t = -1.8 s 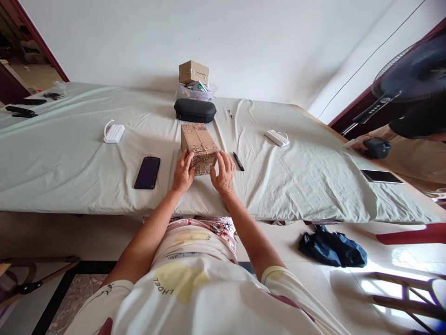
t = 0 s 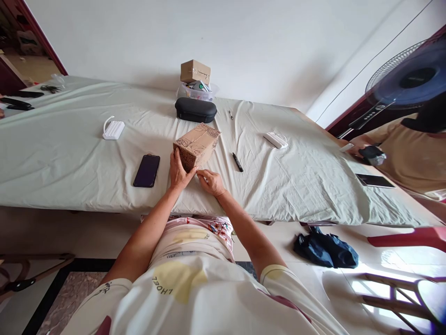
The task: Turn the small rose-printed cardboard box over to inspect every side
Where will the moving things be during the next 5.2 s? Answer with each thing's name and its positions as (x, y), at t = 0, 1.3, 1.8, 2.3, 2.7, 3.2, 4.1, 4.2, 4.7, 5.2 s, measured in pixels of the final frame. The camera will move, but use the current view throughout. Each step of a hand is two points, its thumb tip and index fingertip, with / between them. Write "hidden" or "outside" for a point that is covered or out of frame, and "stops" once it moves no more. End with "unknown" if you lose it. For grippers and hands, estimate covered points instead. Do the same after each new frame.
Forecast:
small rose-printed cardboard box: (197, 147) (206, 151) (205, 150) (205, 150) (205, 150) (206, 149) (205, 155) stops
right hand: (200, 175)/(195, 172) (221, 164)/(225, 155) (220, 165)/(223, 158) (220, 167)/(224, 158) (221, 167)/(225, 156) (222, 167)/(225, 157) (230, 158)/(230, 154) (229, 157)/(228, 154) (228, 157)/(225, 157) (228, 157)/(225, 157)

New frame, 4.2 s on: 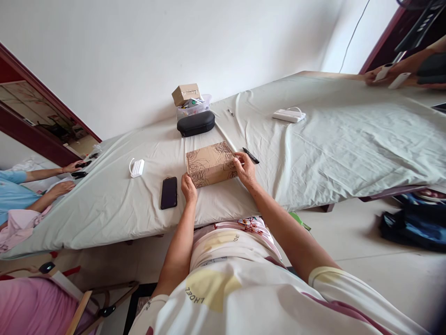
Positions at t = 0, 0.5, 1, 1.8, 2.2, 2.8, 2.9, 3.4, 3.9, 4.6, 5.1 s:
left hand: (185, 175)/(191, 176) (185, 175)/(192, 179) (191, 173)/(193, 175) (194, 173)/(184, 166) (193, 175)/(188, 166) (216, 182)/(203, 168) (216, 181)/(203, 168) (203, 177)/(201, 167) (210, 181)/(199, 172) (210, 180)/(200, 174) (213, 181)/(206, 178)
right hand: (235, 157)/(234, 155) (234, 157)/(233, 158) (234, 158)/(233, 158) (233, 159)/(231, 154) (227, 165)/(224, 160) (218, 174)/(215, 168) (222, 168)/(219, 164) (230, 162)/(231, 159) (225, 175)/(229, 172) (218, 174)/(228, 173) (230, 163)/(231, 161)

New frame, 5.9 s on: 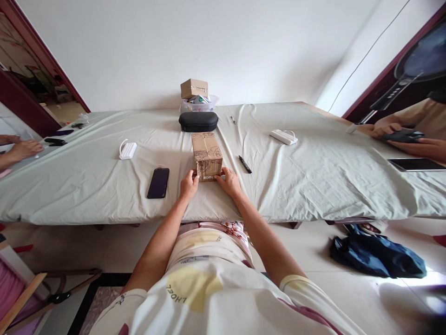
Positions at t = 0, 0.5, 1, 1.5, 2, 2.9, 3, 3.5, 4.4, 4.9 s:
left hand: (196, 175)/(197, 172) (194, 176)/(194, 178) (186, 173)/(187, 171) (192, 172)/(189, 170) (194, 173)/(188, 172) (196, 173)/(189, 167) (197, 174)/(191, 169) (197, 175)/(194, 173) (199, 179)/(198, 183) (199, 180)/(199, 183)
right hand: (215, 176)/(218, 172) (214, 174)/(218, 173) (223, 167)/(224, 167) (223, 169)/(222, 167) (214, 179)/(216, 169) (227, 168)/(226, 166) (231, 166)/(230, 165) (215, 174)/(219, 172) (216, 175)/(224, 179) (216, 175)/(223, 178)

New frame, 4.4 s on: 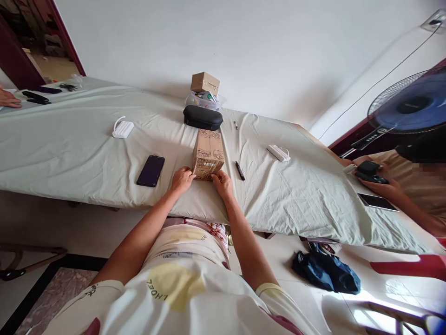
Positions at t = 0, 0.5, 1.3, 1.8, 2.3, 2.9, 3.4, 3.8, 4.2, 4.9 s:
left hand: (194, 174)/(192, 178) (194, 175)/(192, 179) (193, 174)/(191, 179) (193, 173)/(191, 179) (198, 176)/(196, 179) (188, 164)/(184, 156) (188, 165)/(184, 157) (186, 163)/(184, 157) (186, 164)/(185, 152) (193, 169)/(196, 164)
right hand: (212, 174)/(219, 180) (212, 175)/(218, 178) (213, 174)/(216, 175) (210, 175)/(214, 172) (218, 170)/(219, 169) (218, 172)/(221, 164) (209, 175)/(215, 161) (209, 175)/(215, 161) (206, 179)/(207, 166) (228, 168)/(229, 163)

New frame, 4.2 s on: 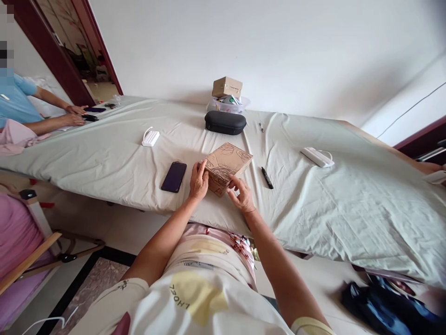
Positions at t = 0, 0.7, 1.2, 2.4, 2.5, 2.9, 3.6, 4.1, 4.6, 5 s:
left hand: (207, 171)/(205, 160) (213, 177)/(216, 172) (209, 173)/(206, 160) (207, 169)/(208, 162) (207, 170)/(208, 162) (216, 176)/(202, 159) (208, 174)/(203, 162) (205, 177)/(202, 172) (206, 174)/(202, 173) (206, 174)/(205, 168)
right hand: (227, 188)/(228, 174) (252, 176)/(253, 171) (255, 176)/(253, 181) (256, 175)/(254, 181) (254, 176)/(254, 180) (238, 190)/(246, 191) (253, 184)/(258, 180) (243, 190)/(246, 182) (247, 188)/(249, 185) (251, 186)/(254, 181)

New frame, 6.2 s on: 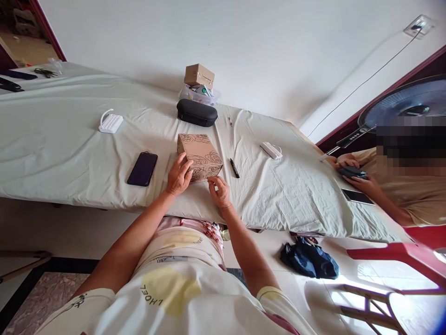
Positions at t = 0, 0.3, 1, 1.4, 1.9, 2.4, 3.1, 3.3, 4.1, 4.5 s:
left hand: (191, 170)/(192, 162) (185, 167)/(188, 163) (194, 172)/(188, 156) (188, 169)/(191, 160) (180, 165)/(177, 154) (182, 169)/(175, 155) (181, 168)/(176, 154) (183, 164)/(175, 153) (181, 163)/(178, 154) (184, 164)/(179, 157)
right hand: (211, 181)/(205, 180) (228, 170)/(224, 167) (197, 180)/(193, 169) (213, 168)/(212, 159) (213, 169)/(216, 168) (213, 174)/(215, 166) (215, 173)/(218, 164) (223, 168)/(229, 159) (227, 167)/(228, 161) (226, 168)/(229, 161)

